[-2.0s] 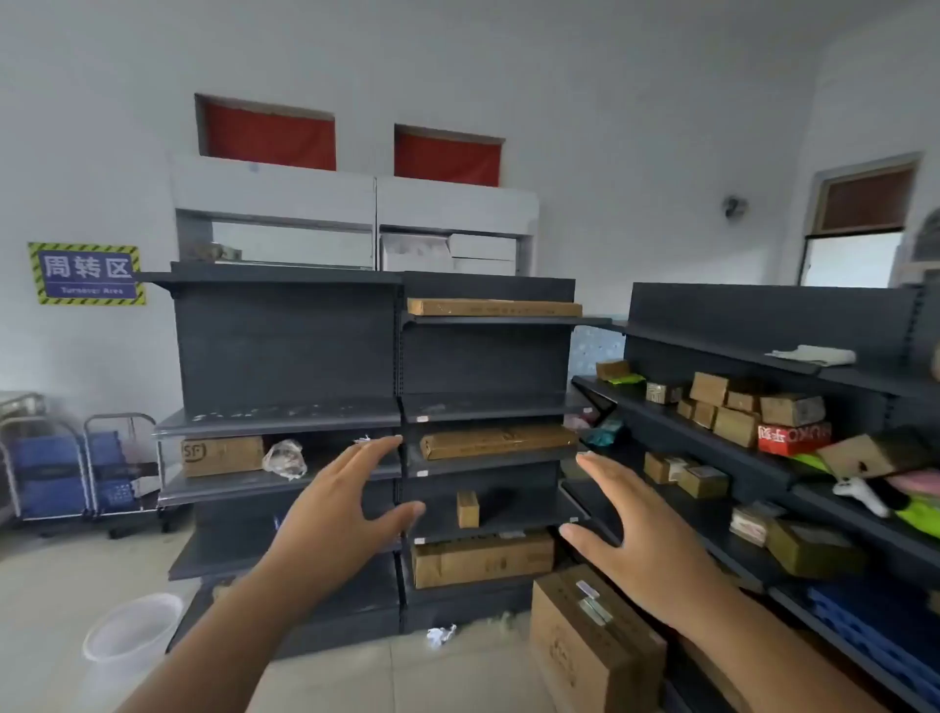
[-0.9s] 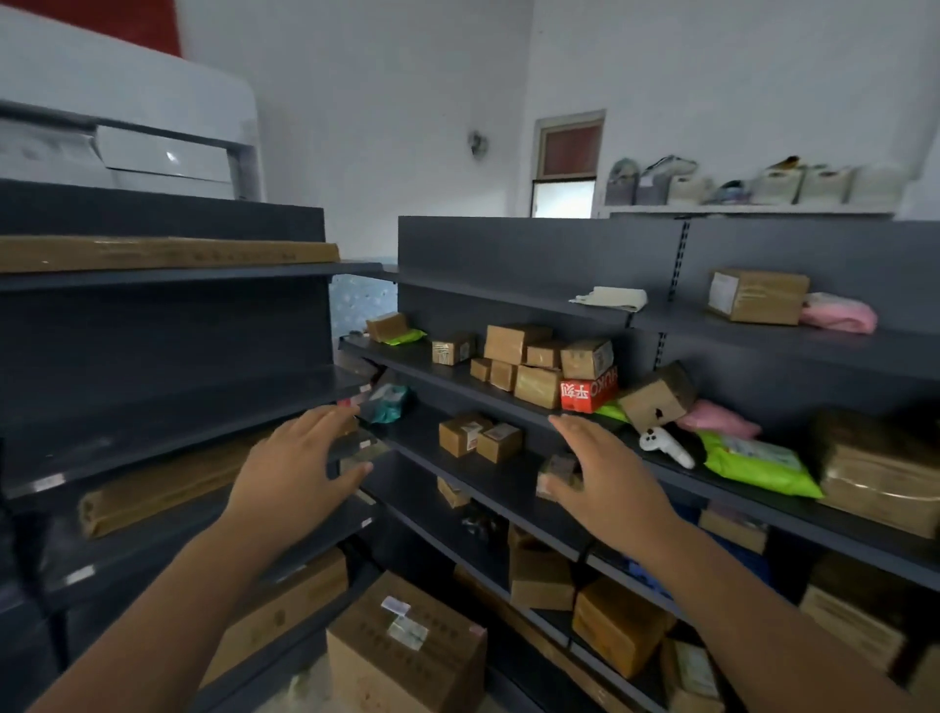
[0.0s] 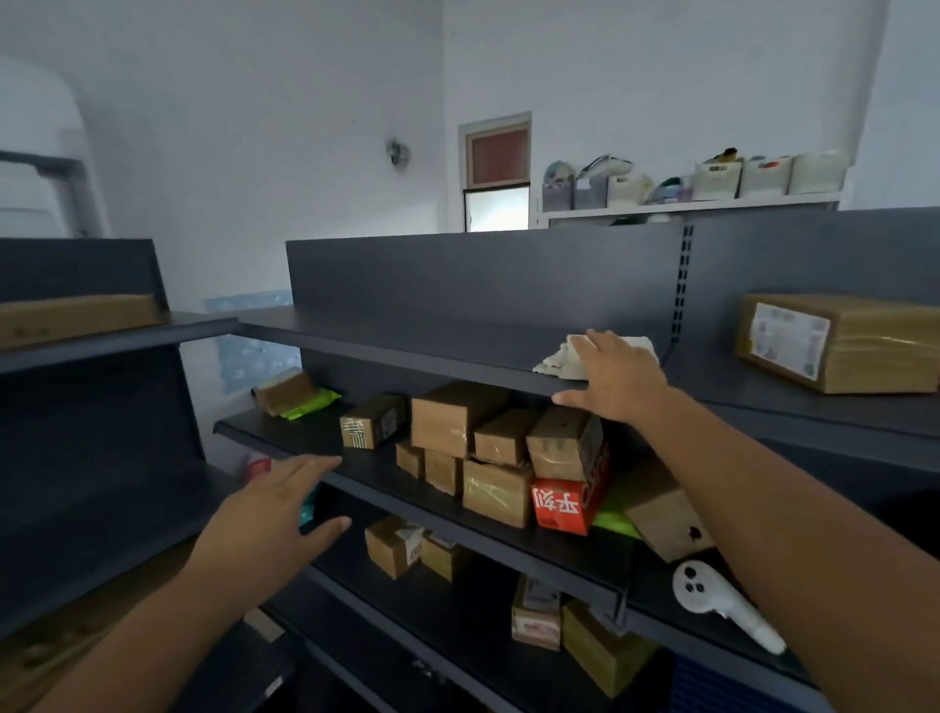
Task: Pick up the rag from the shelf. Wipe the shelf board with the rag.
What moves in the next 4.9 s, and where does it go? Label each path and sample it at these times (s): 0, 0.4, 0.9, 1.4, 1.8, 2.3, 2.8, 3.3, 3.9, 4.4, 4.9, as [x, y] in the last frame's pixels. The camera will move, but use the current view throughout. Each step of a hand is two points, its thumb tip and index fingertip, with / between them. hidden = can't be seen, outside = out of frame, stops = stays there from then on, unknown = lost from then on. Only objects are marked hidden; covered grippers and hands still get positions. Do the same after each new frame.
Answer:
off-white cloth rag: [587, 354] [531, 373] [188, 510] [34, 575] [145, 519] [190, 484] outside [37, 493] outside outside [140, 499]
left hand: [350, 514]/[340, 451] [378, 481]/[370, 432] [85, 608]/[76, 558] outside outside outside outside outside outside outside outside
right hand: [555, 397]/[575, 338] [561, 379]/[537, 358] [223, 481]/[210, 475] [33, 551]/[42, 550] [136, 502]/[150, 494] [178, 497]/[176, 486] outside [42, 481]/[44, 475] outside outside [117, 508]/[119, 502]

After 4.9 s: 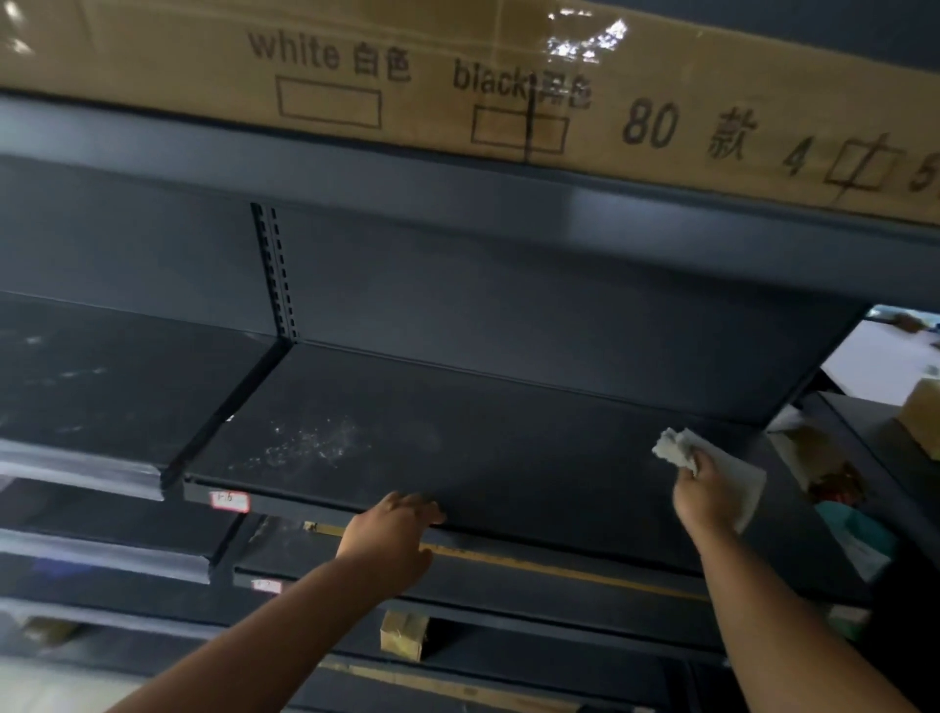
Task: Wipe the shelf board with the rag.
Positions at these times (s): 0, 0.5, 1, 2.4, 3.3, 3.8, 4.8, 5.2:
off-white cloth rag: [712, 469] [470, 411] [787, 425] [709, 430] [420, 422] [615, 464] [566, 411] [543, 443]
left hand: [429, 543]/[447, 503] [430, 539]/[443, 504] [446, 537]/[449, 511] [438, 550]/[448, 508] [316, 522]/[332, 488] [311, 523]/[334, 484] [305, 507]/[324, 495] [304, 523]/[325, 501]
right hand: [690, 468]/[688, 453] [476, 423]/[471, 410] [782, 436]/[785, 424] [715, 442]/[722, 418] [432, 423]/[438, 417] [588, 474]/[587, 452] [574, 410]/[587, 394] [512, 453]/[514, 426]

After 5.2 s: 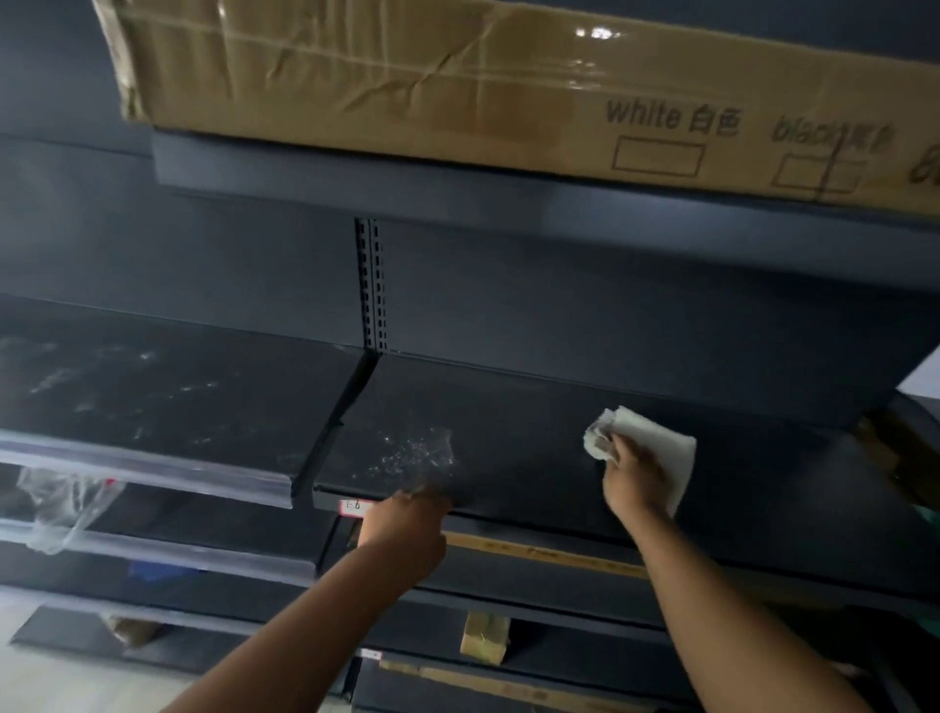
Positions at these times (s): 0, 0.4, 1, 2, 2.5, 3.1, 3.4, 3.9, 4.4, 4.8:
off-white cloth rag: [645, 448] [423, 388] [599, 367] [573, 394] [555, 469] [493, 393] [608, 426] [360, 421] [486, 395] [319, 420]
left hand: [438, 528]/[452, 507] [428, 523]/[449, 498] [424, 519]/[447, 496] [426, 528]/[450, 492] [412, 534]/[429, 491] [356, 523]/[379, 501] [362, 503]/[377, 502] [327, 516]/[349, 493] [210, 489]/[230, 457] [184, 491]/[220, 455]
right hand: [614, 459]/[611, 433] [436, 387]/[437, 387] [608, 387]/[609, 374] [585, 383]/[587, 377] [524, 481]/[525, 459] [510, 390]/[510, 381] [585, 436]/[583, 417] [358, 433]/[360, 413] [462, 411]/[474, 386] [294, 428]/[304, 412]

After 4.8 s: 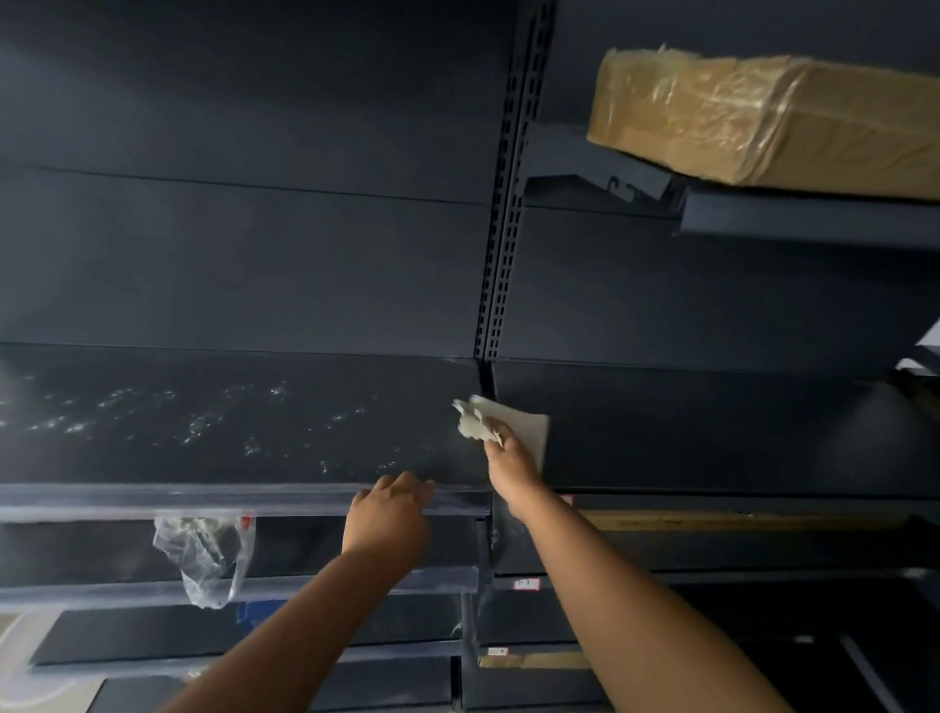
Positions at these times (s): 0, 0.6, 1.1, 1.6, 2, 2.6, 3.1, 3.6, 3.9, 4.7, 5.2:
off-white cloth rag: [507, 428] [651, 392] [487, 371] [586, 366] [468, 347] [562, 399] [344, 421] [485, 364] [383, 429] [459, 379] [220, 380]
left hand: [416, 511]/[433, 472] [418, 498]/[436, 469] [418, 507]/[430, 465] [422, 516]/[432, 476] [415, 546]/[429, 494] [396, 528]/[409, 469] [269, 527]/[284, 469] [216, 517]/[236, 467] [178, 507]/[200, 465] [163, 494]/[192, 484] [161, 498]/[188, 486]
right hand: [489, 438]/[484, 422] [626, 399]/[624, 388] [499, 372]/[494, 373] [571, 370]/[568, 367] [481, 345]/[472, 344] [551, 409]/[547, 402] [325, 431]/[320, 420] [468, 381]/[476, 361] [354, 449]/[354, 425] [443, 391]/[447, 375] [238, 377]/[241, 381]

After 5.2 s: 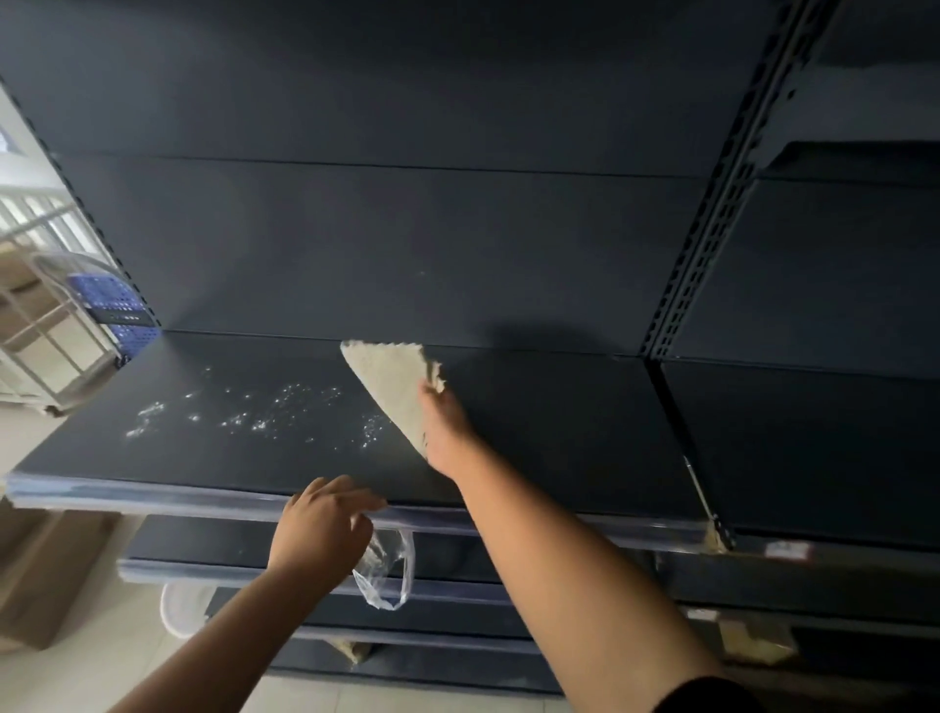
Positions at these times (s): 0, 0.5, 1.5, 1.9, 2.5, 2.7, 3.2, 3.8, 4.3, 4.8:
off-white cloth rag: [395, 385] [666, 354] [605, 352] [451, 423] [418, 371] [500, 395] [241, 378] [448, 382] [188, 406] [432, 375]
left hand: [360, 515]/[384, 504] [361, 511]/[381, 513] [355, 509]/[385, 496] [289, 513]/[321, 482] [202, 512]/[233, 486] [195, 527]/[221, 501] [192, 516]/[226, 486] [191, 517]/[227, 481] [177, 537]/[216, 499] [178, 515]/[209, 498]
right hand: [415, 383]/[412, 385] [639, 359]/[636, 344] [608, 371]/[611, 357] [413, 443]/[413, 418] [433, 363]/[440, 357] [473, 401]/[484, 387] [249, 379]/[258, 373] [440, 402]/[460, 388] [180, 408]/[186, 401] [446, 370]/[452, 364]

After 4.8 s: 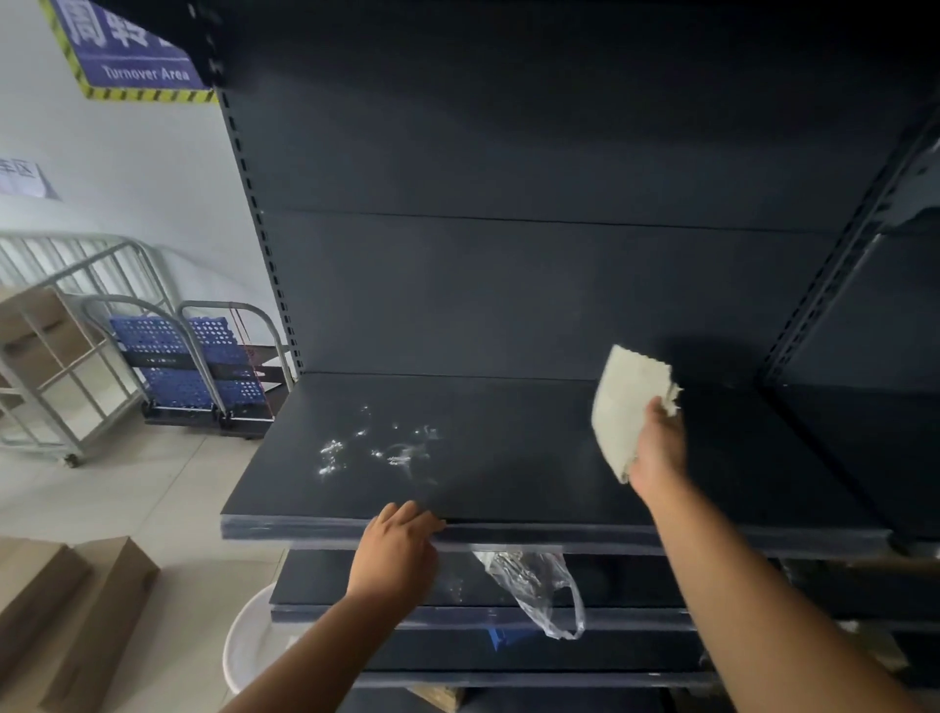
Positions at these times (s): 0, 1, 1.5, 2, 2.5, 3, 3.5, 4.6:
off-white cloth rag: [630, 404] [649, 382] [480, 395] [615, 353] [393, 373] [491, 362] [389, 414] [369, 443]
left hand: [419, 545]/[442, 527] [427, 528]/[448, 523] [424, 530]/[446, 523] [427, 510]/[449, 511] [336, 512]/[352, 514] [326, 508]/[346, 507] [280, 514]/[306, 507] [248, 530]/[277, 501]
right hand: [653, 399]/[646, 394] [663, 379]/[658, 372] [459, 403]/[451, 395] [622, 362]/[624, 356] [365, 383]/[361, 377] [497, 355]/[500, 355] [362, 426]/[360, 416] [337, 463]/[347, 445]

